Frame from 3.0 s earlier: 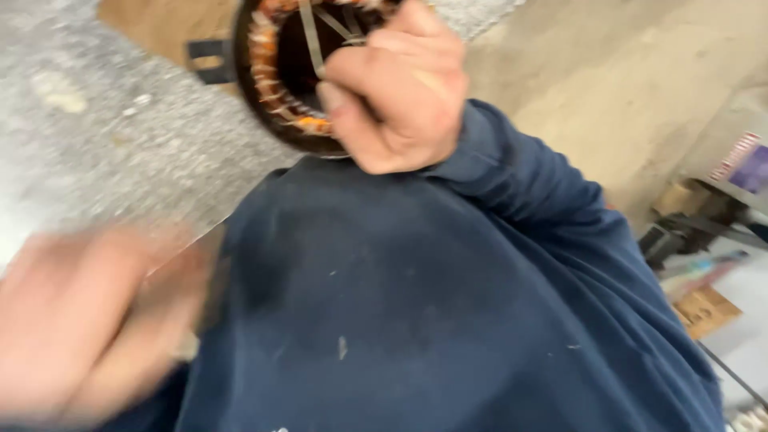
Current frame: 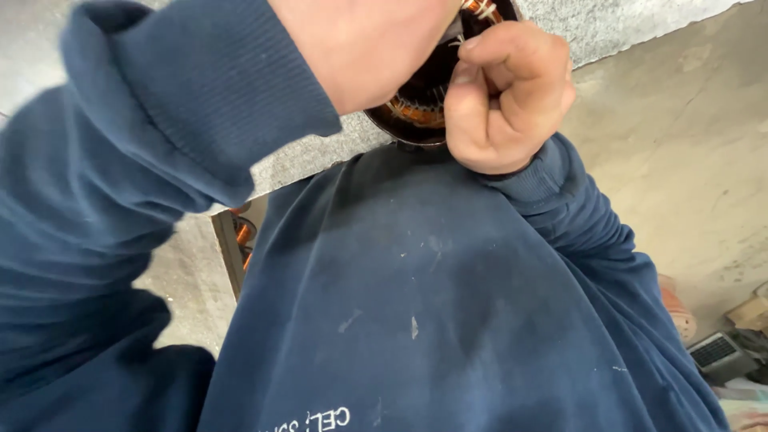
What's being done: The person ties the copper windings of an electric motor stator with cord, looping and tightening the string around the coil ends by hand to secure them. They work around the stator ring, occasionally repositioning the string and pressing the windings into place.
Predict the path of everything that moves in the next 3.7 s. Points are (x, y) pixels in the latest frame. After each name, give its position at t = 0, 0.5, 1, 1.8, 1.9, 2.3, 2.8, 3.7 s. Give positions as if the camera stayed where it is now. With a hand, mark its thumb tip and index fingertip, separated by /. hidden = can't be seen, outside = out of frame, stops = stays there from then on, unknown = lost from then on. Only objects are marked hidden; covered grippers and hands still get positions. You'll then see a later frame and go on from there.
motor stator with copper windings: (432, 78) (432, 78) (432, 78) (432, 78) (432, 78) (432, 78) (487, 49) (496, 68)
white lacing cord: (460, 40) (455, 16) (459, 14) (452, 19) (471, 28) (519, 33) (519, 3) (576, 16)
right hand: (470, 59)/(481, 48) (473, 47)/(477, 39) (473, 51)/(477, 44) (471, 67)/(472, 64) (491, 75)/(498, 68) (549, 72)/(572, 68) (520, 62)/(534, 23) outside

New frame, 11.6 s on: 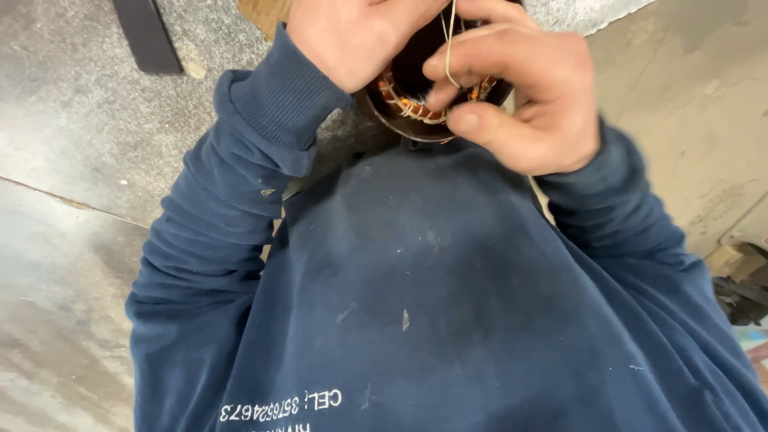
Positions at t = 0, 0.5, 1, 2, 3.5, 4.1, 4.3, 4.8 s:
motor stator with copper windings: hidden outside outside outside outside (481, 7) (481, 7) (460, 45)
white lacing cord: (449, 54) outside outside outside (446, 27) outside (460, 20) outside
right hand: (456, 115)/(447, 72) (541, 28)/(500, 21) (502, 66)/(493, 31) (445, 52)/(457, 12) (422, 102)/(479, 89) (468, 64)/(466, 60) (484, 64)/(483, 65) outside

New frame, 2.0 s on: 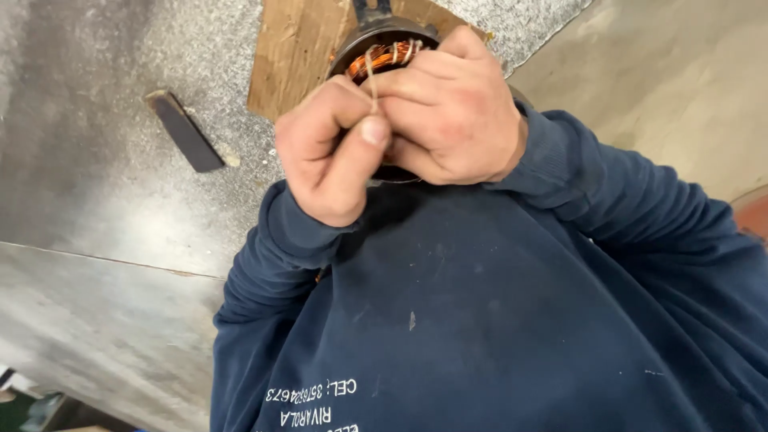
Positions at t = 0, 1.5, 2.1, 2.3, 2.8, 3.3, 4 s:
motor stator with copper windings: (386, 72) (382, 76) (388, 98) (388, 98) (392, 120) (393, 114) (388, 108)
white lacing cord: (372, 84) (376, 111) (368, 90) (385, 104) (355, 16) (376, 39) (380, 105)
left hand: (378, 117)/(370, 135) (394, 157)/(365, 180) (369, 137)/(387, 115) (365, 116)/(370, 87) (376, 80)/(355, 38) (378, 74)/(360, 40) (385, 81)/(349, 23)
right hand: (381, 130)/(377, 102) (376, 167)/(420, 147) (404, 131)/(404, 127) (413, 131)/(419, 127) (395, 21)/(412, 64) outside/(424, 32) (382, 169)/(394, 162)

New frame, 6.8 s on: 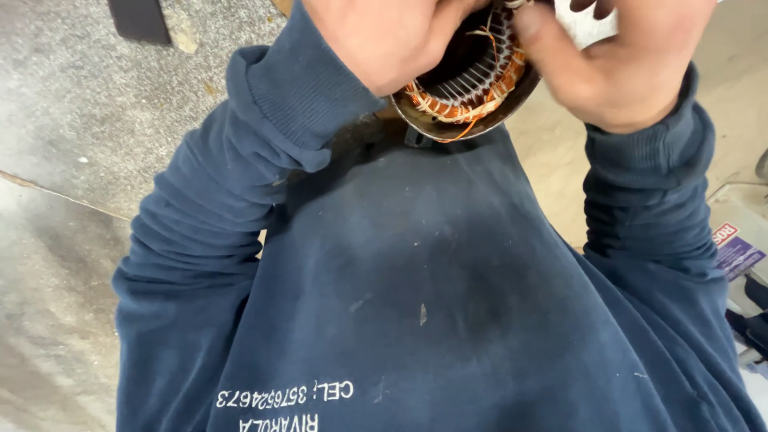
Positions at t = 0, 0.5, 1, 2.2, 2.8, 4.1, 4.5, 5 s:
motor stator with copper windings: hidden hidden (503, 75) hidden (498, 48) (480, 1) (481, 7) (486, 90)
white lacing cord: (510, 10) (519, 38) (528, 67) (512, 71) (571, 54) (485, 76) (490, 85) outside

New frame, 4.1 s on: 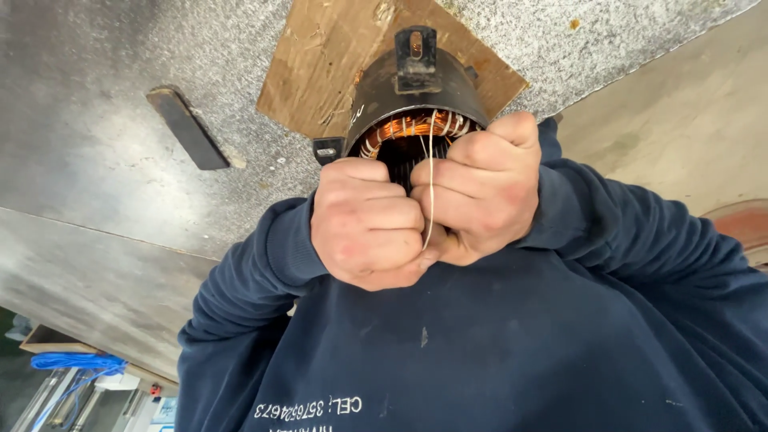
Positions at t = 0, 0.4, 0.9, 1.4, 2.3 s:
motor stator with copper windings: (415, 120) (416, 126) (435, 190) (424, 175) (409, 177)
white lacing cord: (431, 180) (437, 187) (413, 129) (400, 78) (384, 90)
left hand: (439, 241)/(394, 248) (438, 260)/(399, 252) (421, 169)/(414, 150) (422, 152)/(403, 119) (412, 146)/(392, 123)
right hand: (403, 230)/(429, 196) (422, 220)/(431, 202) (474, 133)/(469, 151) (455, 7)/(454, 42) (440, 148)/(458, 154)

